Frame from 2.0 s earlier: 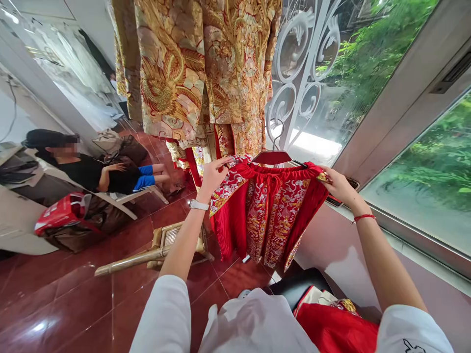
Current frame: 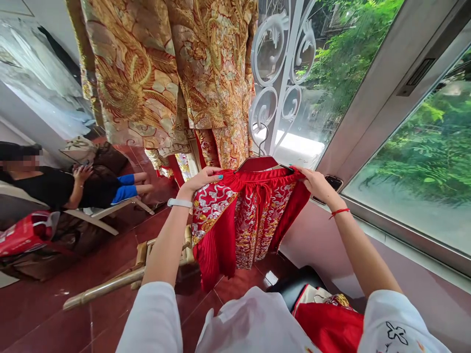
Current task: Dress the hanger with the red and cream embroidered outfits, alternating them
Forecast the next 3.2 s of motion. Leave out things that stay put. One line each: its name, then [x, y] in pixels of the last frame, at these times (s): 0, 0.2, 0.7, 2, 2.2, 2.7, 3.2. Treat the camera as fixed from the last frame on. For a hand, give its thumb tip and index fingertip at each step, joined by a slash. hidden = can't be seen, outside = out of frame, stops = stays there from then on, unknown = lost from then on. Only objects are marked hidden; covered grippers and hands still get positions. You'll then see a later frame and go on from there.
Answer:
red embroidered pleated skirt: [249, 214] [247, 215] [255, 213] [257, 208] [257, 210] [257, 209] [251, 207]
left hand: [226, 178]/[225, 178] [224, 174]/[223, 171] [221, 184]/[218, 178] [263, 214]/[265, 217] [256, 239]/[260, 245] [243, 241]/[245, 243] [209, 228]/[203, 219]
right hand: [304, 180]/[289, 167] [307, 176]/[288, 170] [302, 185]/[299, 166] [288, 236]/[286, 232] [278, 224]/[278, 215] [281, 213]/[275, 217] [352, 315]/[354, 312]

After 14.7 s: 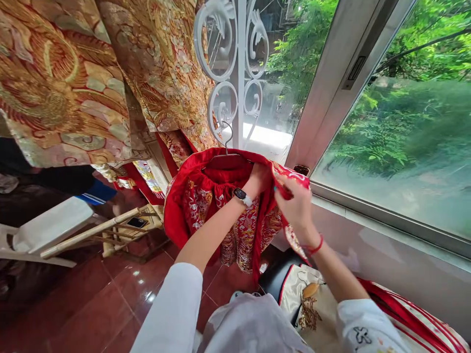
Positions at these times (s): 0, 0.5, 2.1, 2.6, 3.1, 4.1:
red and gold embroidered jacket: [232, 191] [229, 201] [221, 217] [214, 215] [224, 207] [229, 207]
left hand: [271, 174]/[272, 175] [253, 185]/[264, 175] [156, 188]/[162, 189] [198, 234]/[201, 225] [216, 231]/[214, 219] [173, 178]/[175, 179]
right hand: [281, 189]/[273, 175] [256, 185]/[254, 172] [270, 175]/[265, 175] [270, 185]/[270, 175] [256, 196]/[259, 180] [273, 172]/[271, 169]

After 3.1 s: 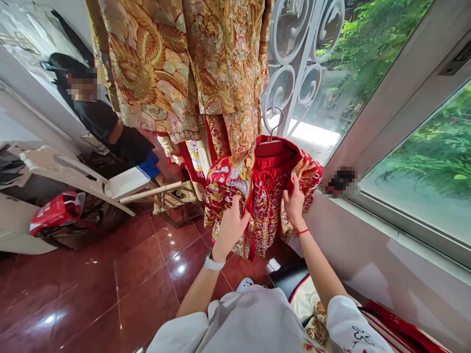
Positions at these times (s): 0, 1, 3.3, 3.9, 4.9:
red and gold embroidered jacket: [254, 194] [258, 196] [268, 201] [266, 201] [265, 207]
left hand: [245, 214]/[244, 202] [215, 158]/[216, 160] unknown
right hand: [288, 191]/[294, 176] [312, 170]/[309, 167] [275, 294]/[272, 286] [265, 301]/[265, 282] [265, 291]/[266, 276]

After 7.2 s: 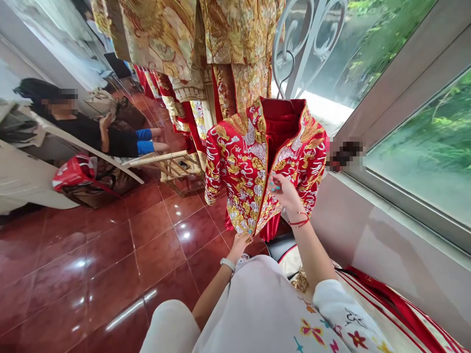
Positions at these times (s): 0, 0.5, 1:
red and gold embroidered jacket: [265, 172] [261, 167] [263, 162]
right hand: [269, 182]/[273, 187] [302, 132]/[297, 137] [320, 130]/[318, 130]

